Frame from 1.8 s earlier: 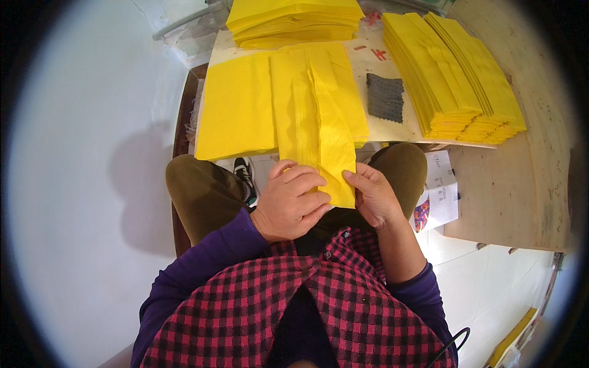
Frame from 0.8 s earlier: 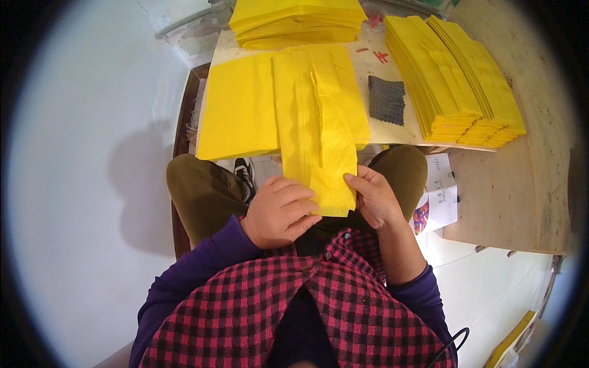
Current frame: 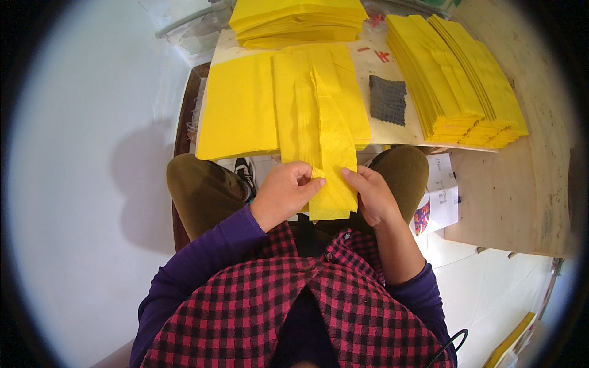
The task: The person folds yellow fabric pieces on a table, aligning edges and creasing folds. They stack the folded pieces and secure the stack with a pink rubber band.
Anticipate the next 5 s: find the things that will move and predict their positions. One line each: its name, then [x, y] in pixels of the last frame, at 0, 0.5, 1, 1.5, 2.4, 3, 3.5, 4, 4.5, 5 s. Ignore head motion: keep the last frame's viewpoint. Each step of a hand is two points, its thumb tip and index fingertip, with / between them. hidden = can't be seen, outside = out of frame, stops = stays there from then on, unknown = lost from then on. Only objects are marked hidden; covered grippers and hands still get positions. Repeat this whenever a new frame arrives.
left hand: [322, 182]/[309, 187] [322, 184]/[309, 193] [324, 185]/[314, 197] [326, 195]/[315, 210] [337, 216]/[335, 221] [339, 211]/[342, 222] [338, 210]/[340, 220] [336, 210]/[339, 220] [332, 207]/[334, 220] [329, 207]/[331, 219]
right hand: [343, 168]/[334, 171] [330, 173]/[327, 168] [332, 172]/[330, 167] unknown

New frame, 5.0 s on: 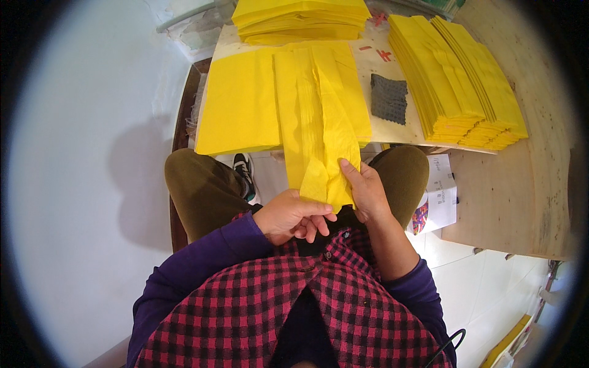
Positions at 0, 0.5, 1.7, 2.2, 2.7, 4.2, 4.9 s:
small yellow scrap: [315, 184] [313, 184] [312, 184] [313, 184] [314, 190] [167, 146] hidden
left hand: [330, 205]/[331, 217] [328, 206]/[329, 217] [325, 209]/[324, 218] [325, 211]/[324, 220] [323, 216]/[324, 224] [160, 125]/[160, 121] [283, 152]/[302, 162]
right hand: [343, 159]/[333, 163] [340, 161]/[333, 162] [343, 158]/[333, 164] [331, 163]/[328, 158] [333, 161]/[330, 156] [338, 170]/[334, 162] [338, 174]/[330, 167]

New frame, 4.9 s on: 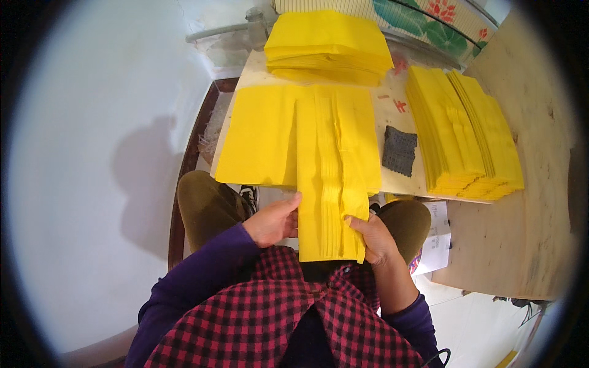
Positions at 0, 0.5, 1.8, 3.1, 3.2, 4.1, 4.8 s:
folded bundle of yellow sheets: [331, 179] [333, 189] [449, 125] [446, 129] [446, 129] [446, 131] [433, 133]
left hand: [299, 192]/[314, 203] [307, 155]/[323, 157] [430, 72]/[434, 76] [425, 89]/[415, 73] [425, 89]/[414, 72] [422, 87]/[410, 76] [418, 83]/[413, 81]
right hand: [345, 218]/[338, 210] [349, 232]/[343, 218] [471, 185]/[479, 170] [469, 181]/[476, 170] [469, 181]/[477, 170] [472, 184]/[483, 177] unknown

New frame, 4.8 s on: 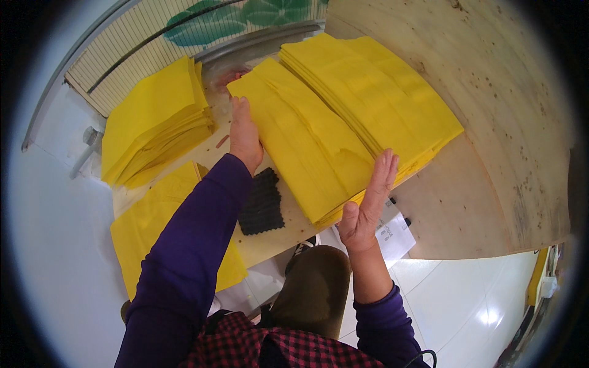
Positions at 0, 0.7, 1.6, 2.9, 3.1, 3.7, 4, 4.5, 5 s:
folded bundle of yellow sheets: [302, 138] [301, 122] stops
flat yellow sheets with pink stripe: [161, 221] [161, 221] [161, 221] [167, 245] [170, 238] [176, 236] [173, 238] [173, 238] [180, 233]
left hand: [243, 100]/[246, 95] [210, 106]/[227, 98] unknown

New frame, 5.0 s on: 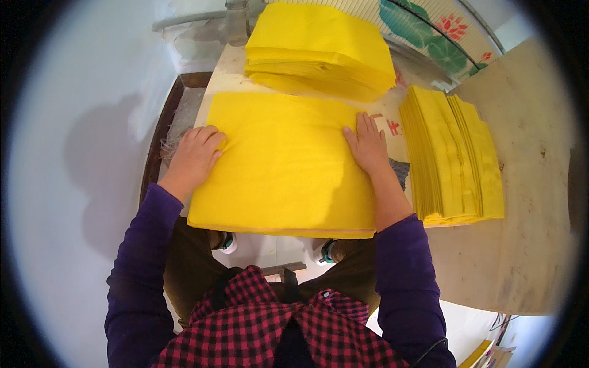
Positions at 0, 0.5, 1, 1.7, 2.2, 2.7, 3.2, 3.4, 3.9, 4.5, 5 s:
flat yellow sheets with pink stripe: [285, 160] [286, 162] [290, 162] [293, 161] [289, 162] [291, 159] [287, 157] [284, 157] [282, 160] [285, 157] [297, 164]
left hand: [215, 155]/[222, 137] [217, 154]/[222, 138] [232, 157]/[245, 138] [329, 169]/[341, 140] unknown
right hand: [345, 129]/[362, 114] [309, 158]/[321, 124] [368, 128]/[373, 117] [353, 118]/[358, 119] [358, 114]/[362, 114] [328, 131]/[335, 111] [332, 100]/[338, 93] [316, 99]/[322, 100] [318, 98]/[324, 99] [355, 163]/[366, 137] [374, 181]/[385, 160]

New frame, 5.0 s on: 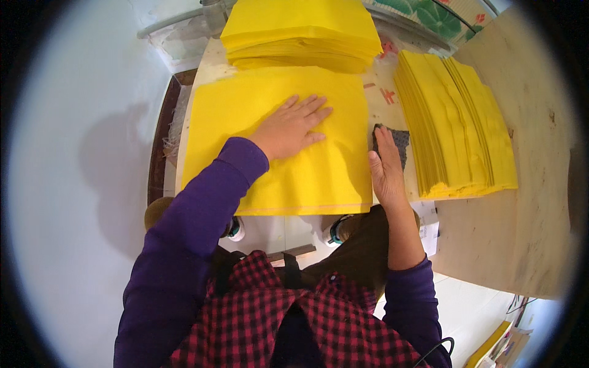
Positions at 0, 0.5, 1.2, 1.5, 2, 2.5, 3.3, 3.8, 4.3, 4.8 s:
flat yellow sheets with pink stripe: [279, 141] [279, 142] [269, 142] [267, 143] [268, 143] [269, 142] [265, 142] [266, 140] [269, 139] [284, 140]
left hand: [320, 136]/[328, 107] [217, 158]/[215, 155] [197, 158]/[201, 148] [191, 167]/[197, 155] [196, 176]/[202, 168] [195, 164]/[201, 156] [190, 173]/[196, 165] [191, 169]/[195, 165] [191, 163]/[194, 157] [208, 168]/[215, 152]
right hand: [369, 152]/[380, 129] [360, 187]/[359, 175] [356, 165]/[355, 153] [363, 179]/[361, 166] [359, 182]/[357, 170] [359, 173]/[359, 161] [359, 189]/[359, 175] [359, 179]/[360, 165] [356, 169]/[358, 157] [386, 181]/[380, 170]

